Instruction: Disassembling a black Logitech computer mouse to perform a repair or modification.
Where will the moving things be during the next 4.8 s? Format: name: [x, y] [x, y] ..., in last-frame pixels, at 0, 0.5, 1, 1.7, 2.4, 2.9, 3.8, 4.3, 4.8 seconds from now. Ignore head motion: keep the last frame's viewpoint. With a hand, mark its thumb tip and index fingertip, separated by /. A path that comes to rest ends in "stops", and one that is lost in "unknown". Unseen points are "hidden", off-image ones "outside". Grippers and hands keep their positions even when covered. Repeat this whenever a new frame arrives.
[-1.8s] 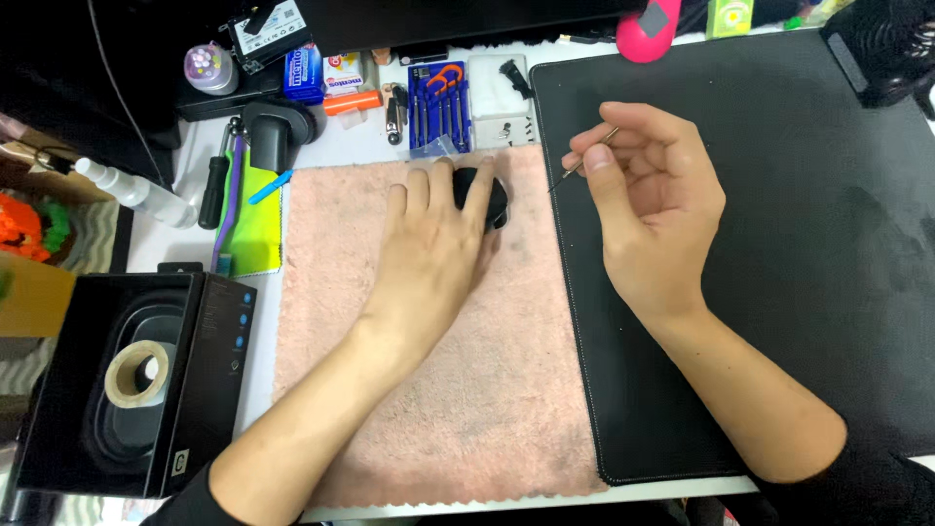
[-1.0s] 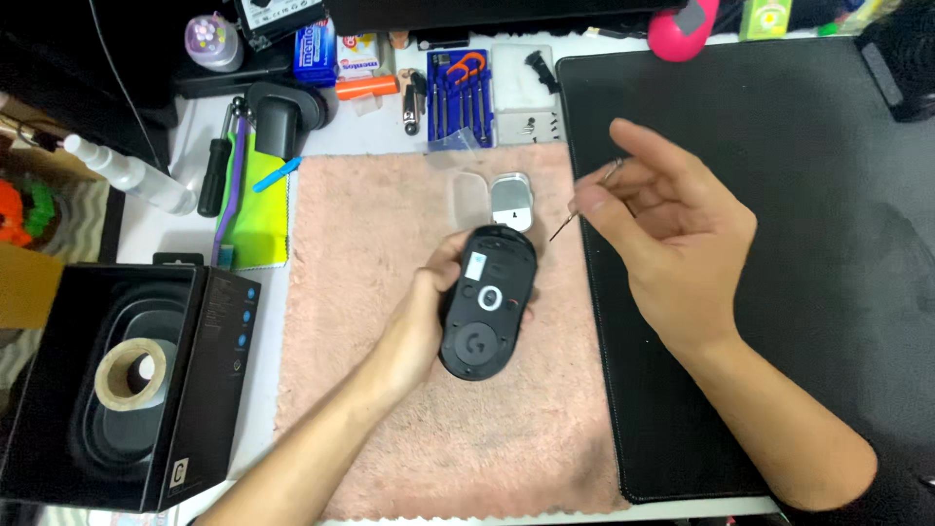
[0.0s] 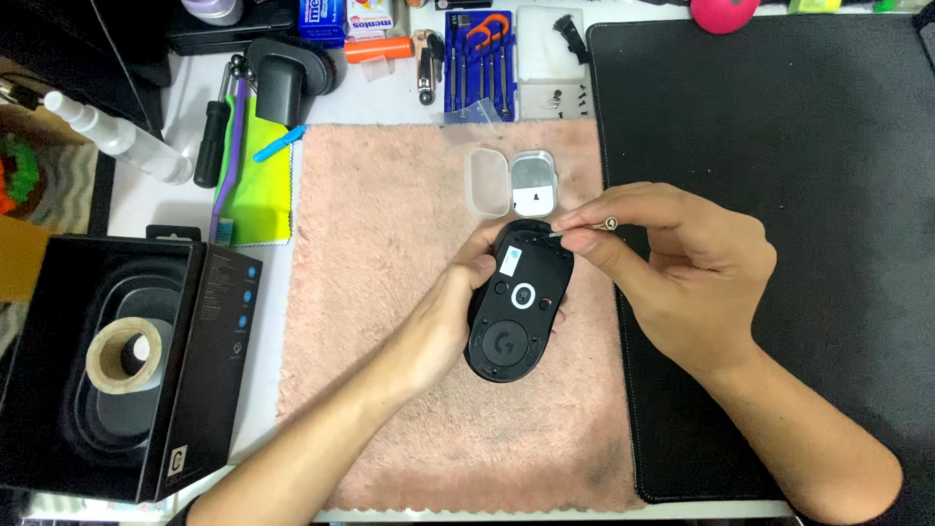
black Logitech mouse: [519, 301] [518, 300] [518, 300] [518, 299] [500, 292] [441, 246] [486, 271] [467, 242] [474, 258]
small silver precision screwdriver: [583, 229] [577, 233] [575, 228] [580, 223] [645, 179] hidden hidden [572, 248] [589, 214]
left hand: [490, 259]/[536, 225] [493, 257]/[539, 225] [492, 257]/[538, 220] [489, 254]/[535, 225] [519, 320]/[538, 249] [427, 220]/[434, 157] [436, 224]/[495, 218] [443, 224]/[461, 181] [420, 203]/[440, 225]
right hand: [567, 235]/[584, 217] [562, 240]/[579, 222] [571, 233]/[575, 202] [588, 225]/[580, 183] [657, 174]/[687, 116] [587, 233]/[548, 228] [555, 193]/[552, 192] [533, 290]/[539, 236] [558, 235]/[545, 184]

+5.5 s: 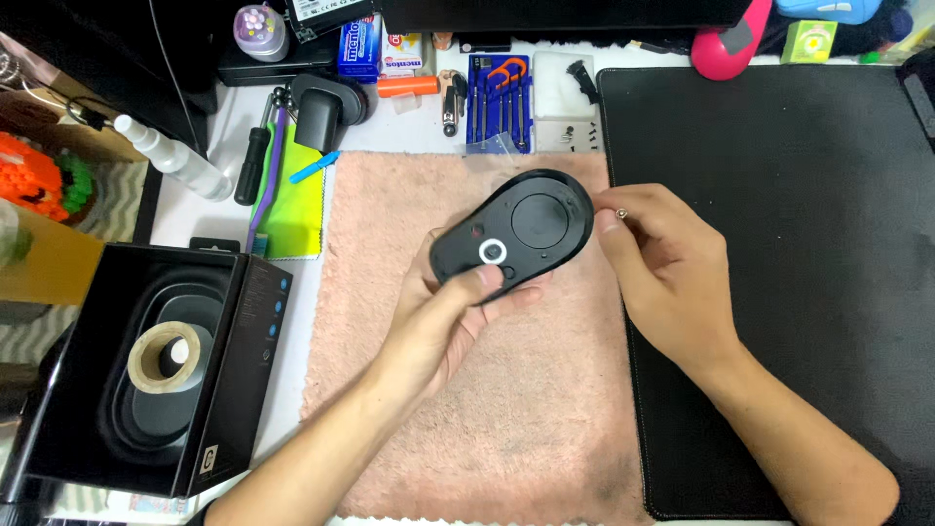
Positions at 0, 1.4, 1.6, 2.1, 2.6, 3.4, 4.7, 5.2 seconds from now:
black Logitech mouse: [511, 238] [516, 298] [517, 297] [519, 305] [513, 306] [507, 303] stops
small silver precision screwdriver: [612, 216] [587, 268] [585, 266] [574, 267] [565, 267] [582, 255] [575, 260] [573, 253]
left hand: [494, 269]/[507, 220] [476, 243]/[556, 253] [481, 244]/[557, 246] [483, 247]/[554, 255] [481, 244]/[555, 257] [479, 240]/[543, 262] [478, 240]/[543, 266] [479, 238]/[563, 248]
right hand: [609, 214]/[588, 206] [572, 271]/[594, 257] [569, 271]/[591, 254] [566, 266]/[574, 259] [563, 272]/[561, 248] [584, 251]/[595, 231] [567, 263]/[581, 247] [582, 260]/[585, 220]

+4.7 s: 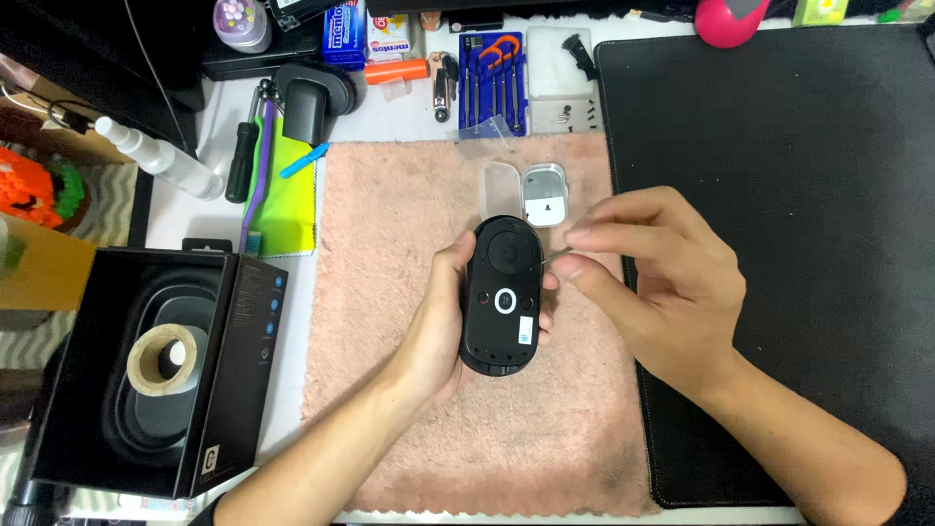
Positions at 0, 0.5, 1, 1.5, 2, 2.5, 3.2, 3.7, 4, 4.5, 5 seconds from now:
black Logitech mouse: [501, 297] [500, 296] [511, 303] [512, 304] stops
small silver precision screwdriver: [570, 250] [568, 243] [554, 270] [545, 270] stops
left hand: [470, 232]/[540, 256] [471, 230]/[560, 236] [483, 236]/[559, 255] [485, 235]/[558, 263] [480, 239]/[563, 273] [487, 237]/[561, 280] [487, 239]/[563, 276] [482, 237]/[561, 270] [486, 237]/[565, 273] [484, 235]/[564, 292] [484, 236]/[566, 282]
right hand: [562, 253]/[575, 236] [577, 249]/[579, 207] [555, 279]/[576, 257] [545, 280]/[561, 259] [544, 268]/[551, 251] [557, 265]/[534, 262] [537, 280]/[542, 264] [536, 280]/[544, 265] [544, 276]/[552, 267] [550, 275]/[549, 261] [546, 279]/[555, 267]

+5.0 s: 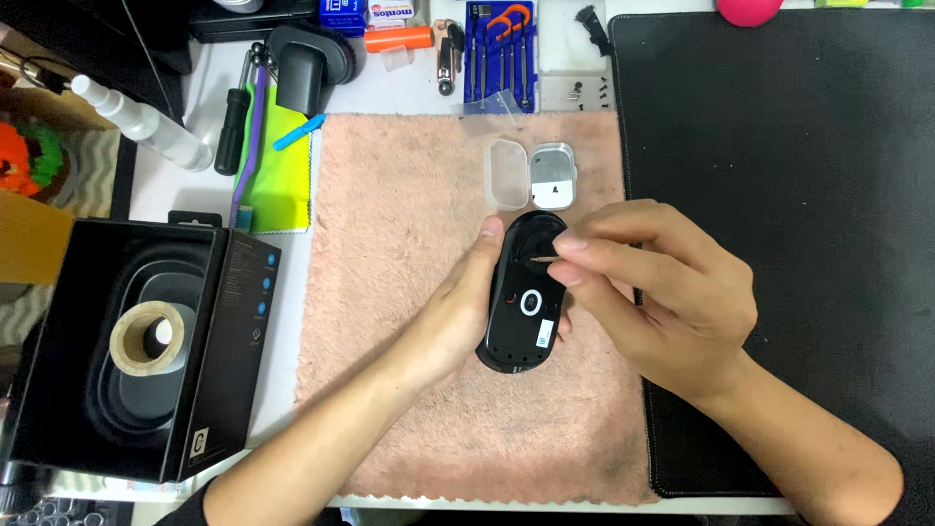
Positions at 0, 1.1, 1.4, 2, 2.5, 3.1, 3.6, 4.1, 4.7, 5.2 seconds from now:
small silver precision screwdriver: [554, 259] [602, 217] [601, 217] [597, 217] [596, 216] [596, 218] [595, 220] [603, 217] [601, 214] [600, 204]
left hand: [492, 215]/[575, 266] [493, 215]/[576, 227] [493, 216]/[572, 222] [490, 215]/[574, 241] [494, 216]/[571, 244] [496, 222]/[577, 255] [496, 218]/[575, 233] [497, 218]/[578, 255] [516, 244]/[577, 263] [540, 290]/[570, 246]
right hand: [558, 262]/[570, 249] [597, 211]/[620, 201] [590, 214]/[615, 205] [590, 214]/[611, 205] [587, 209]/[605, 199] [598, 211]/[585, 201] [588, 224]/[597, 200] [600, 216]/[618, 194] [601, 209]/[615, 193] [617, 203]/[617, 179]

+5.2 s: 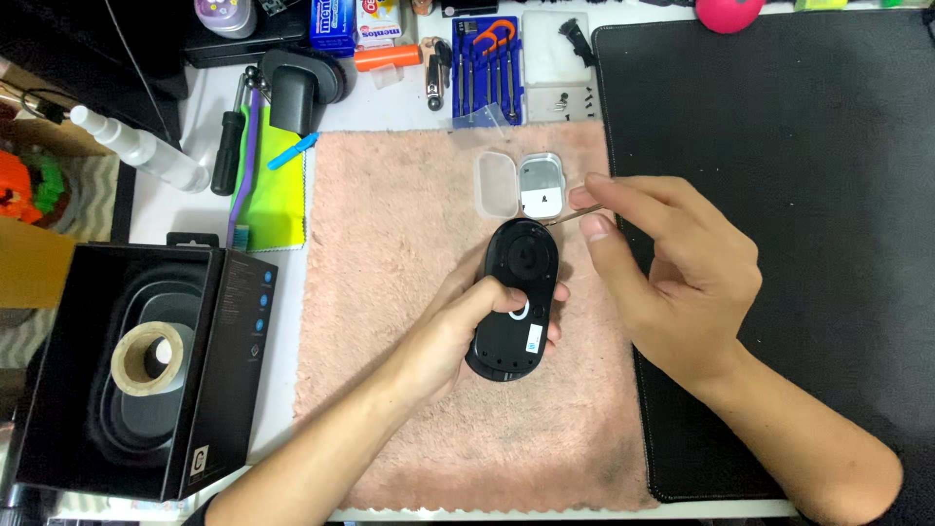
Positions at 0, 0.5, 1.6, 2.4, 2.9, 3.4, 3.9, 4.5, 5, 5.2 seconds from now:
black Logitech mouse: [514, 301] [514, 300] [469, 257] [440, 243] [470, 273] [468, 275] [472, 278] [470, 271] [452, 257] [453, 257]
small silver precision screwdriver: [580, 213] [579, 212] [620, 190] [595, 236] hidden hidden hidden hidden hidden hidden
tiny black screw: hidden hidden hidden [536, 281] [529, 274] [521, 265] [511, 256] hidden hidden hidden
left hand: [526, 299]/[555, 254] [524, 298]/[553, 256] [481, 290]/[472, 212] [451, 263]/[460, 190] [477, 280]/[500, 220] [476, 282]/[501, 231] [481, 282]/[502, 237] [477, 271]/[498, 227] [462, 257]/[471, 220] [462, 257]/[473, 225]
right hand: [597, 212]/[594, 189] [591, 211]/[600, 187] [627, 186]/[612, 169] [595, 249]/[567, 233] [536, 307]/[523, 281] [539, 279]/[535, 279] [522, 261]/[521, 247] [553, 196]/[553, 194] [521, 256]/[516, 252] [513, 273]/[516, 267]

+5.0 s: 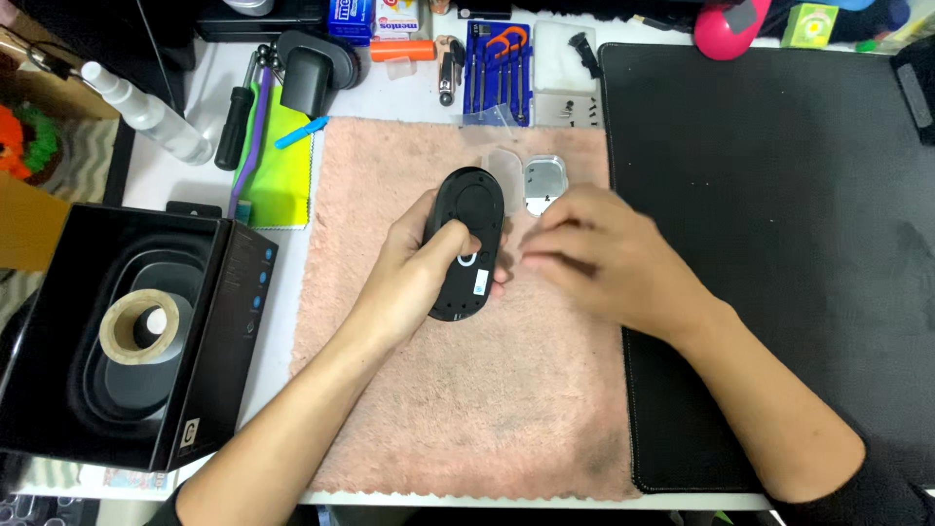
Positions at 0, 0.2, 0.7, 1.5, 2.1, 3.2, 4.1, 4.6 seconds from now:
black Logitech mouse: [465, 244] [466, 244] [468, 246] [403, 205] [408, 209] [435, 219] stops
small clear hinged plastic case: [523, 183] [523, 183] [523, 183] [529, 197] [526, 212] stops
left hand: [476, 244]/[485, 210] [476, 244]/[487, 215] [477, 223]/[494, 203] [392, 182]/[434, 170] [400, 188]/[440, 172] [429, 205]/[471, 196] stops
right hand: [531, 248]/[527, 243] [521, 264]/[524, 259] [574, 191]/[565, 175] [550, 238]/[554, 172] [546, 251]/[550, 183] [669, 506]/[660, 431] [654, 471]/[657, 446] [675, 506]/[653, 483]

